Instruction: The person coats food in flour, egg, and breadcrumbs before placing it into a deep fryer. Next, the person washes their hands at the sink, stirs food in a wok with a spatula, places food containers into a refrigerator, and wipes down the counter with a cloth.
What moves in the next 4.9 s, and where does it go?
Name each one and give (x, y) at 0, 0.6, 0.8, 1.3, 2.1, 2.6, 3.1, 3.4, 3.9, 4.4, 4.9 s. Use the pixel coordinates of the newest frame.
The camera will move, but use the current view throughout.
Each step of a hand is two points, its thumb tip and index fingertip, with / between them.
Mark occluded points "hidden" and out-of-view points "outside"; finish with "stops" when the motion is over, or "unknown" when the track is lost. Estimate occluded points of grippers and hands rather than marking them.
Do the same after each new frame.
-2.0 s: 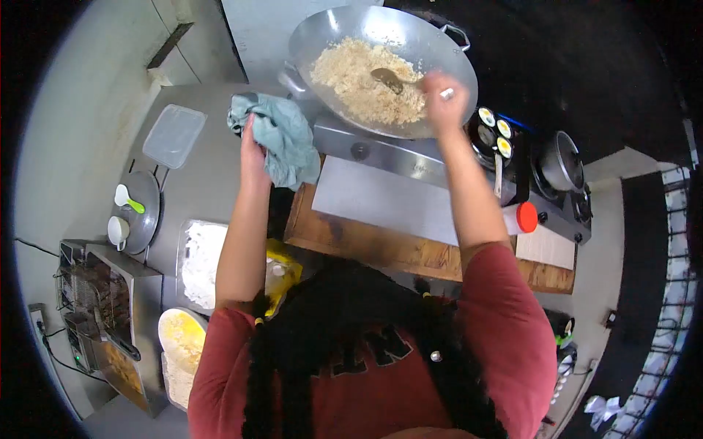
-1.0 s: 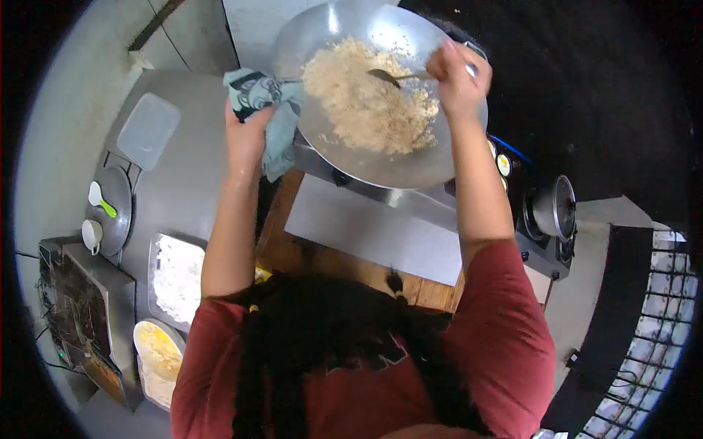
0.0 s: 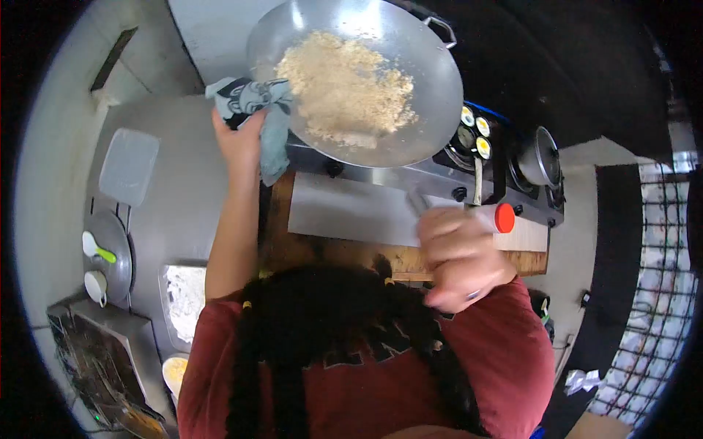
long metal spatula: (401, 184) (463, 73) (427, 69) (426, 52) (357, 30) (340, 112) (375, 132) (321, 128) (406, 66) (427, 35) (443, 65)
left hand: (263, 104)/(240, 90) (269, 113)/(240, 98) (268, 113)/(236, 96) (268, 112)/(238, 96) (269, 115)/(237, 98) (271, 115)/(241, 100) (267, 117)/(239, 105) stops
right hand: (404, 273)/(433, 263) (527, 37)/(512, 49) (487, 41)/(477, 46) (486, 26)/(479, 30) outside (390, 150)/(409, 144) (436, 248)/(454, 234) (290, 161)/(310, 170) (436, 18)/(429, 26) outside/(457, 10) (503, 24)/(494, 29)

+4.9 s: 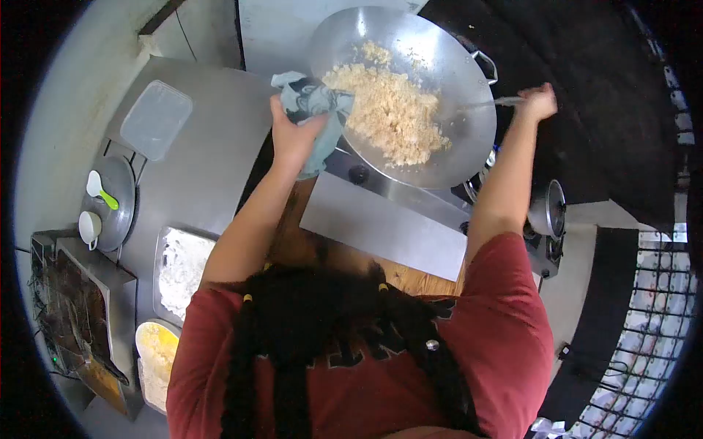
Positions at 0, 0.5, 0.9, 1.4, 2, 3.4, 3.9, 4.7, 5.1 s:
light blue printed cloth: (315, 110) (317, 108) (320, 109) (319, 109) (309, 100) (303, 287) (373, 294) (422, 266) (422, 266)
long metal spatula: (481, 104) (438, 102) (394, 130) (423, 161) hidden (402, 162) stops
left hand: (324, 111)/(298, 91) (323, 107)/(297, 89) (324, 111)/(300, 92) (323, 110)/(297, 92) (319, 109)/(302, 93) (295, 281)/(328, 271) (395, 312)/(393, 302) (507, 224)/(493, 221) (505, 228)/(500, 230)
right hand: (545, 80)/(536, 83) (463, 101)/(456, 116) (403, 157)/(415, 172) (440, 268)/(454, 259) (333, 133)/(334, 143) (392, 273)/(403, 266) (392, 314)/(385, 309) (563, 249)/(557, 244) (559, 235)/(556, 232)

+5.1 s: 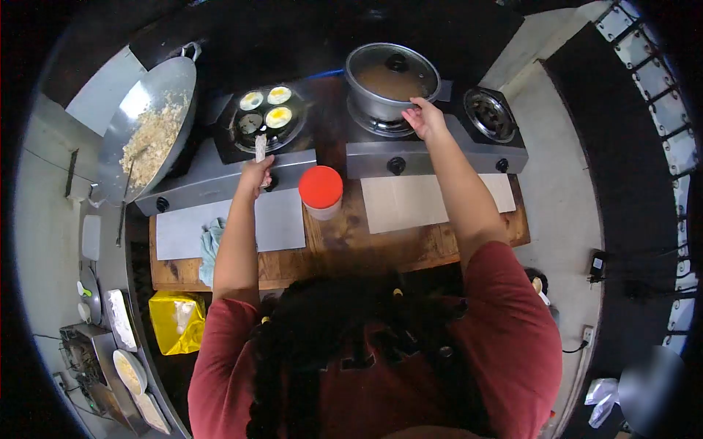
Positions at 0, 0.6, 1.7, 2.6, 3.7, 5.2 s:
light blue printed cloth: (213, 248) (213, 248) (213, 248) (213, 248) (217, 240) (230, 241)
black four-cup egg pan: (265, 110) (276, 104) (390, 98) (380, 96) stops
metal pot with glass lid: (392, 80) (411, 92) (480, 129) (273, 86) (254, 95) (254, 95)
left hand: (274, 154)/(270, 162) (285, 145)/(282, 154) (400, 139)/(395, 146) (253, 229)/(258, 225) (226, 251)/(209, 222) (253, 224)/(225, 214)
right hand: (411, 95)/(413, 96) (437, 106)/(440, 108) (509, 167)/(510, 159) (297, 91)/(302, 85) (261, 183)/(267, 184) (294, 206)/(287, 181)

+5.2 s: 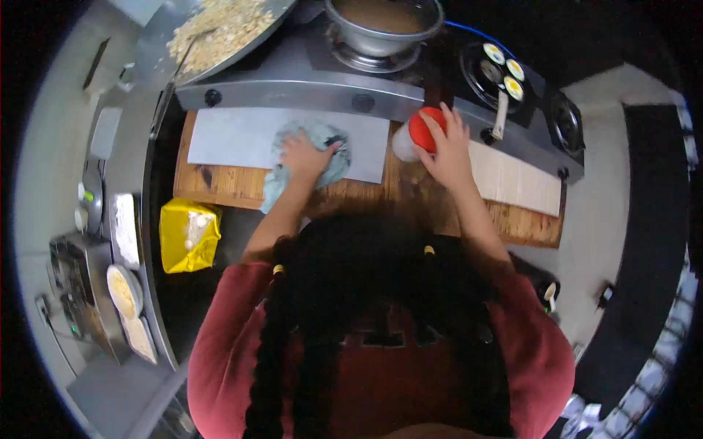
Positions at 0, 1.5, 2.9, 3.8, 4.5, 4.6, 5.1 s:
light blue printed cloth: (305, 157) (173, 277) (119, 149) stops
clear plastic lid: (105, 133) (105, 133) (100, 140) (65, 166) (112, 226) stops
left hand: (339, 145)/(303, 125) (173, 317)/(173, 316) (127, 259)/(129, 261) (85, 264)/(90, 253) (102, 254)/(105, 254) (104, 254)/(106, 255) (104, 251)/(105, 249)
right hand: (422, 143)/(426, 114) (160, 286)/(158, 279) (102, 162)/(101, 157) (63, 161)/(62, 158) (109, 195)/(106, 198) (112, 193)/(109, 197) (107, 191)/(108, 188)

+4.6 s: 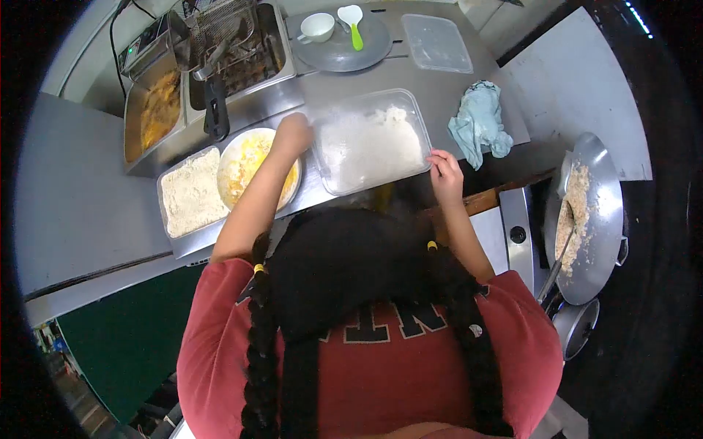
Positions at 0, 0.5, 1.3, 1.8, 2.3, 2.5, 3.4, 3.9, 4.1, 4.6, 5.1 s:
clear plastic lid: (437, 43) (437, 43) (431, 39) (429, 44) (435, 47) (435, 46) (480, 10) (129, 246) (147, 246) (164, 228) (170, 223)
clear container of breadcrumbs: (191, 193) (191, 193) (191, 193) (191, 193) (194, 200) (197, 225) (199, 211) stops
left hand: (310, 124)/(304, 125) (312, 120)/(312, 117) (282, 141)/(277, 135) (216, 238)/(214, 239) (202, 231)/(204, 231) (207, 249)/(210, 246) (190, 246)/(190, 253) (141, 271)/(145, 254) (154, 263)/(154, 254) (170, 252)/(168, 249) (172, 251)/(174, 247)
right hand: (437, 160)/(432, 156) (426, 131)/(426, 127) (417, 62)/(425, 60) (437, 50)/(451, 51) (457, 65)/(464, 66) (457, 64)/(463, 65) (548, 40)/(548, 35) (157, 185)/(152, 179) (167, 180)/(168, 174) (188, 167)/(192, 164) (198, 165)/(203, 161)

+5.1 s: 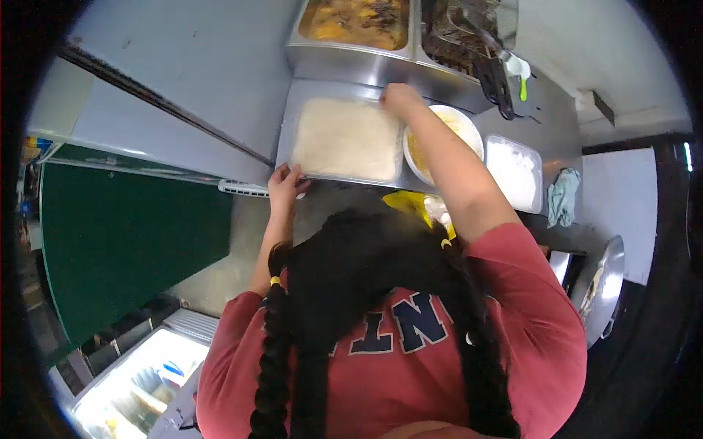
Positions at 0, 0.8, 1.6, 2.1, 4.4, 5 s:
clear plastic lid: (343, 134) (336, 189) (529, 187) (526, 180) hidden hidden
clear container of breadcrumbs: (346, 139) (334, 191) (515, 183) (514, 179) hidden hidden
left hand: (298, 165)/(294, 161) (281, 232)/(288, 208) (505, 203)/(501, 189) (500, 195)/(485, 179) unknown
right hand: (384, 100)/(386, 99) (395, 158)/(393, 150) (565, 199)/(554, 190) (557, 191)/(551, 187) unknown

